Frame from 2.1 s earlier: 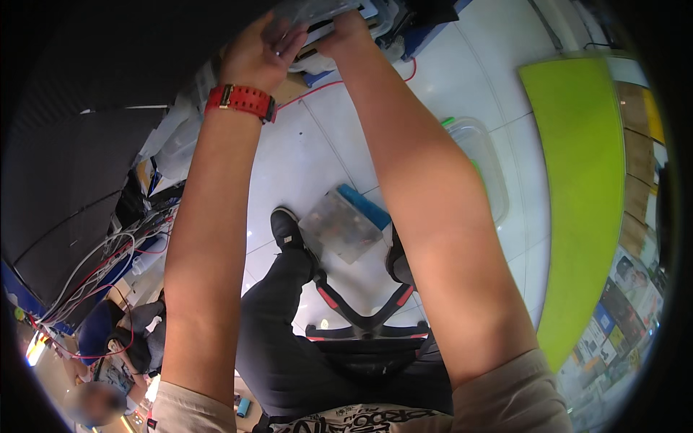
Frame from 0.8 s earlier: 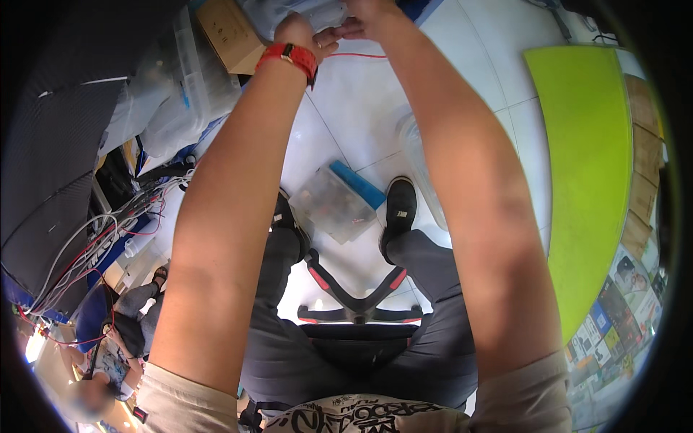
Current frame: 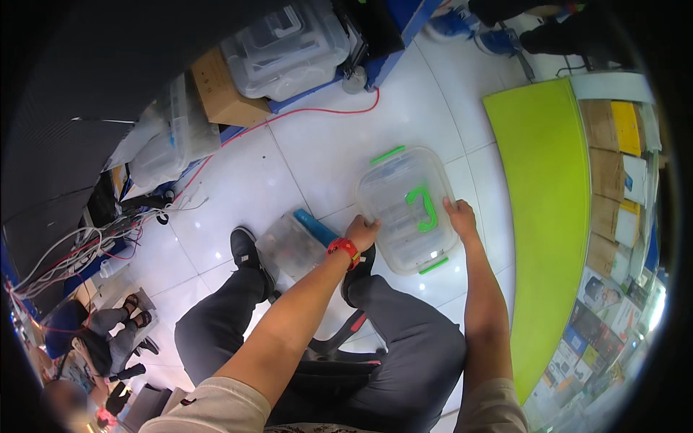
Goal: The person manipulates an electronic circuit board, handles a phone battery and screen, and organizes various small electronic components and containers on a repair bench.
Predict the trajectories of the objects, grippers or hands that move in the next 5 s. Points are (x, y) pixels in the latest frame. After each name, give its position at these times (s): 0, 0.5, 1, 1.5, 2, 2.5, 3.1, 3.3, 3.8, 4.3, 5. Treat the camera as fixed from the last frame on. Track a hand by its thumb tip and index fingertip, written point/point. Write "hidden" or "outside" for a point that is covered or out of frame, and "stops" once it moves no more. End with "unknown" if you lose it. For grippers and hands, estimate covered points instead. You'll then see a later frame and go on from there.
clear storage box with green handle: (407, 210) (381, 188) (307, 91) (292, 45) (270, 61) stops
flat translucent plastic case: (292, 245) (292, 245) (292, 245) (292, 245) (292, 245) (287, 249) (278, 260) (275, 251) (190, 230) (167, 203) (198, 97)
flat blue plastic case: (316, 228) (316, 228) (316, 228) (316, 228) (316, 228) (308, 222) (301, 241) (312, 246) (267, 215) (284, 183) (281, 182)
left hand: (378, 216)/(367, 225) (299, 190)/(305, 188) (252, 165)/(275, 165) (229, 58)/(276, 48) (250, 284)/(236, 259) (240, 296)/(227, 265) (212, 269)/(197, 244) (224, 262)/(206, 239) (208, 216)/(210, 193) (188, 202)/(193, 164) (206, 128)/(175, 107)
right hand: (443, 200)/(452, 208) (452, 155)/(462, 177) (386, 13)/(397, 37) (324, 57)/(327, 63) (320, 74)/(312, 77) (306, 254)/(332, 224) (298, 264)/(321, 236) (300, 258)/(325, 237) (269, 215)/(299, 176) (320, 154)/(325, 126) (374, 144)/(365, 121)

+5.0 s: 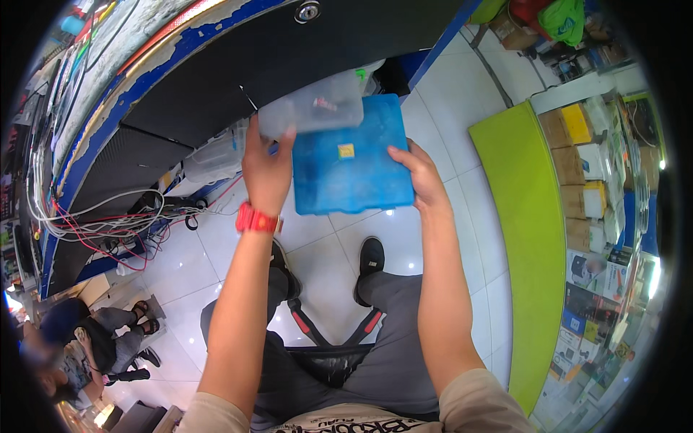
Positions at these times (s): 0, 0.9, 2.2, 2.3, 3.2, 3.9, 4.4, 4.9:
flat blue plastic case: (352, 157) (353, 127) (299, 111) (301, 109) (326, 79) (331, 83) stops
left hand: (294, 130)/(263, 114) (279, 257)/(277, 249) (279, 125)/(295, 119) (279, 121)/(296, 116) (335, 96)/(334, 124) (201, 380)/(182, 370) (206, 389)/(196, 379) (198, 382)/(206, 380)
right hand: (394, 146)/(385, 138) (400, 103)/(389, 99) (336, 82)/(338, 84) (338, 85)/(339, 86) (342, 80)/(362, 84) (315, 302)/(332, 262) (266, 317)/(284, 279) (307, 78)/(280, 79)

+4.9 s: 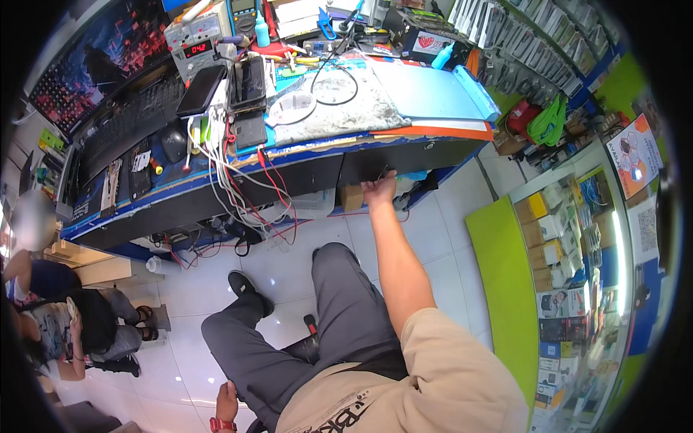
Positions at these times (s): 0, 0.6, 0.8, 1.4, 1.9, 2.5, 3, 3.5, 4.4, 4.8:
flat blue plastic case: (415, 175) (419, 175) (421, 175) (426, 178) (406, 178) (412, 176) (400, 177) hidden hidden hidden
left hand: (230, 380)/(232, 383) (210, 351)/(214, 359) (210, 348)/(215, 359) (209, 348)/(216, 358) (207, 350)/(215, 362) (204, 346)/(216, 357) (214, 340)/(216, 349) (221, 341)/(216, 343) (226, 349)/(208, 346) (236, 333)/(199, 336)
right hand: (397, 167)/(378, 163) (404, 167)/(389, 170) (407, 167)/(393, 173) (422, 177)/(420, 178) (413, 176)/(416, 176) (401, 177)/(411, 174) (387, 180)/(408, 176) (346, 254)/(355, 247) (304, 291)/(319, 250) (300, 288)/(317, 247)

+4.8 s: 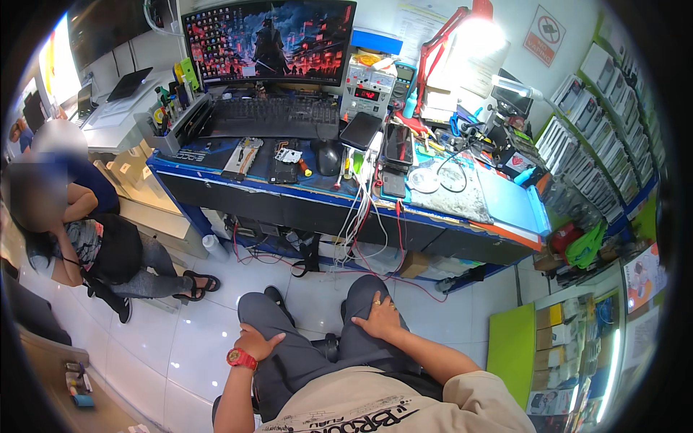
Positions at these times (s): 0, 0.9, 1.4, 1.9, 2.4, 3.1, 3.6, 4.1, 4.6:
left hand: (283, 337)/(238, 325) (265, 347)/(227, 339) (266, 346)/(228, 338) (266, 347)/(228, 338) (266, 347)/(228, 338) (266, 348)/(227, 339) (252, 353)/(213, 347) (247, 365)/(213, 358) (238, 346)/(200, 341)
right hand: (355, 320)/(381, 293) (383, 260)/(390, 263) (383, 258)/(389, 261) (354, 298)/(360, 290) (342, 333)/(351, 306) (339, 328)/(352, 299) (325, 329)/(333, 299) (303, 317)/(312, 282) (287, 305)/(293, 270)

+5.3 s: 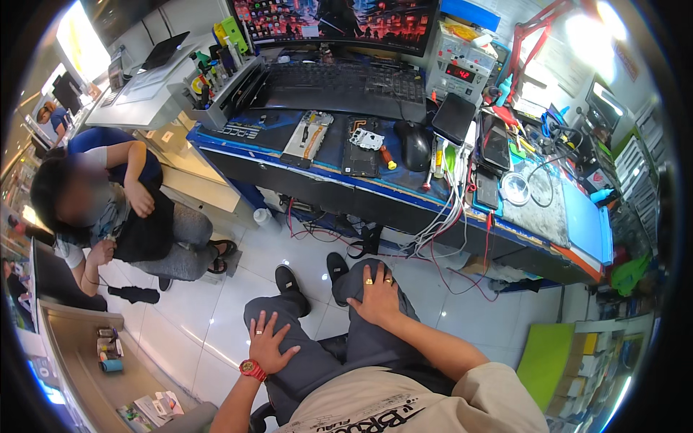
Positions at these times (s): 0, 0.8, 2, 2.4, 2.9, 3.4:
disassembled silver phone frame: (307, 137) (307, 137) (311, 303) (358, 333) (368, 316) (370, 296)
left hand: (297, 347)/(285, 326) (273, 327)/(269, 319) (299, 325)/(289, 306) (329, 351)/(331, 343) (330, 351)/(329, 345) (328, 346)/(330, 339)
right hand: (353, 300)/(370, 267) (337, 293)/(354, 259) (324, 311)/(326, 298) (349, 352)/(349, 340) (347, 353)/(348, 339) (347, 346)/(347, 334)

